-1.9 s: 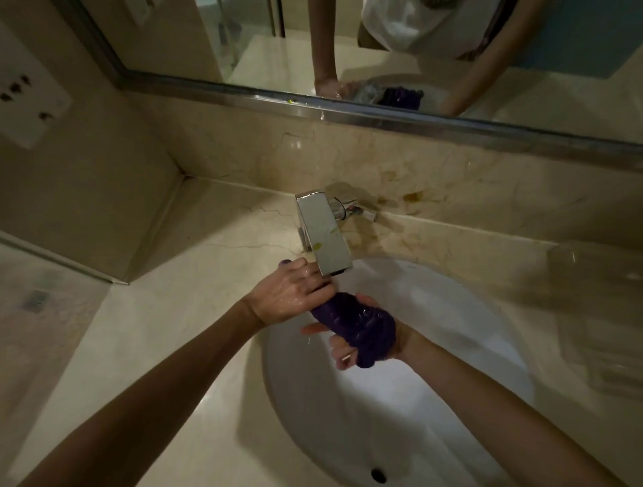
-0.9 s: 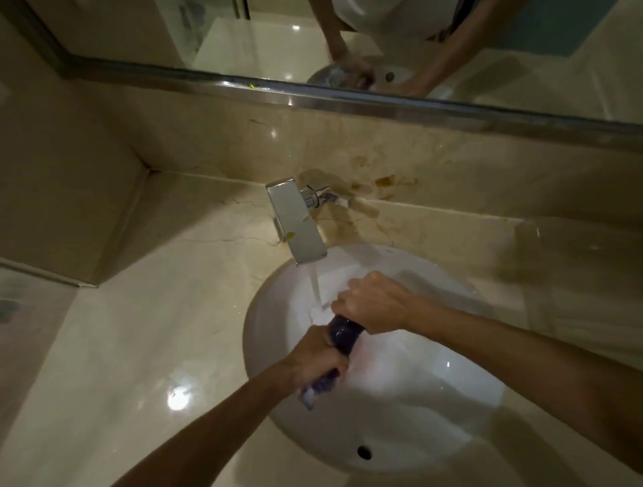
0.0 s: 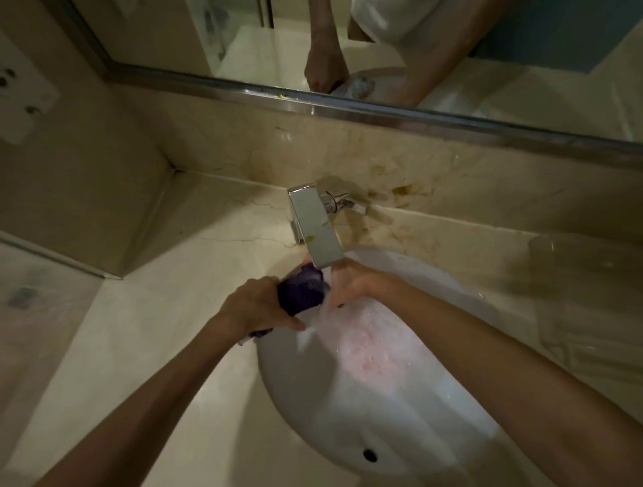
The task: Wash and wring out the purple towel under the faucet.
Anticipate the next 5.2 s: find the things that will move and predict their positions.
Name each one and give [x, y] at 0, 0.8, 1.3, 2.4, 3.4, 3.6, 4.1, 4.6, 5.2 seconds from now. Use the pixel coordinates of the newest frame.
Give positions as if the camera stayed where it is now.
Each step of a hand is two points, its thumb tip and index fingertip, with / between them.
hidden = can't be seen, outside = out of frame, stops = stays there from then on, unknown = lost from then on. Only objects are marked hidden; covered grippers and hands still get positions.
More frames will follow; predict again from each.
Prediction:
purple towel: [299, 292] [363, 283] [379, 324] [345, 349] [316, 288] [333, 280] [361, 282] [310, 277] [366, 364]
left hand: [307, 328]/[286, 297] [325, 287]/[334, 261] [342, 295]/[354, 287] [335, 384]/[343, 373] [301, 303]/[294, 275] [312, 294]/[309, 264] [331, 287]/[327, 276] [292, 280]/[297, 248] [347, 305]/[365, 308]
right hand: [326, 307]/[336, 292] [371, 304]/[365, 278] [368, 311]/[313, 337] [352, 341]/[355, 326] [334, 303]/[334, 283] [351, 303]/[343, 265] [377, 310]/[370, 273] [323, 309]/[321, 259] [375, 397]/[333, 383]

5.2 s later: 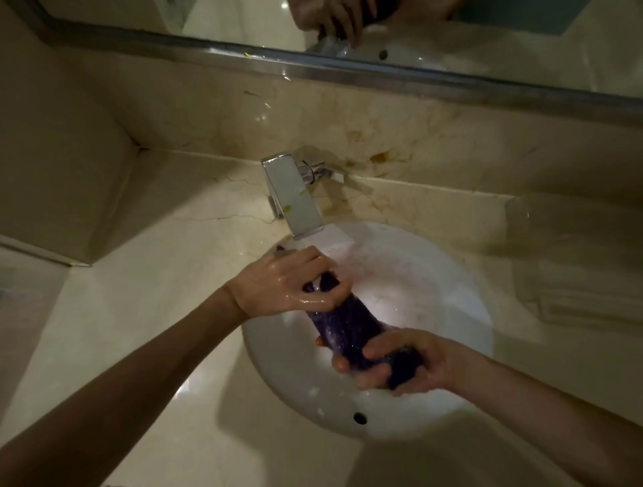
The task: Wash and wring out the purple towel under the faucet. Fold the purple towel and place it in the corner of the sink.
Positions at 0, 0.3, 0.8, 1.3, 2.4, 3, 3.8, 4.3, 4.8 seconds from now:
purple towel: [350, 327] [347, 311] [340, 339] [371, 354] [321, 320] [329, 304] [363, 318] [347, 336] [393, 332]
left hand: [328, 273]/[347, 273] [317, 310]/[337, 277] [329, 386]/[328, 372] [398, 407]/[383, 385] [339, 353]/[322, 340] [344, 321]/[327, 294] [372, 306]/[374, 269] [375, 327]/[361, 307] [372, 309]/[366, 295]
right hand: [359, 357]/[318, 349] [340, 344]/[343, 317] [347, 326]/[345, 314] [365, 324]/[352, 317] [338, 175]/[337, 165] [343, 285]/[362, 279] [393, 282]/[395, 280] [354, 314]/[366, 290] [408, 301]/[458, 292]

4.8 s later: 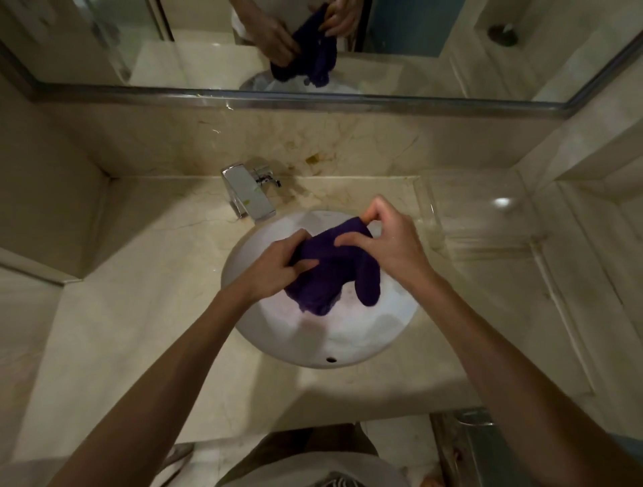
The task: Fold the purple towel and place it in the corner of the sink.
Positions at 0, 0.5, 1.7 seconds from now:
purple towel: [332, 267] [360, 283] [482, 199]
left hand: [318, 258]/[313, 252] [340, 289]/[342, 274] [482, 217]/[474, 199]
right hand: [332, 238]/[362, 227] [388, 291]/[396, 286] [491, 225]/[498, 202]

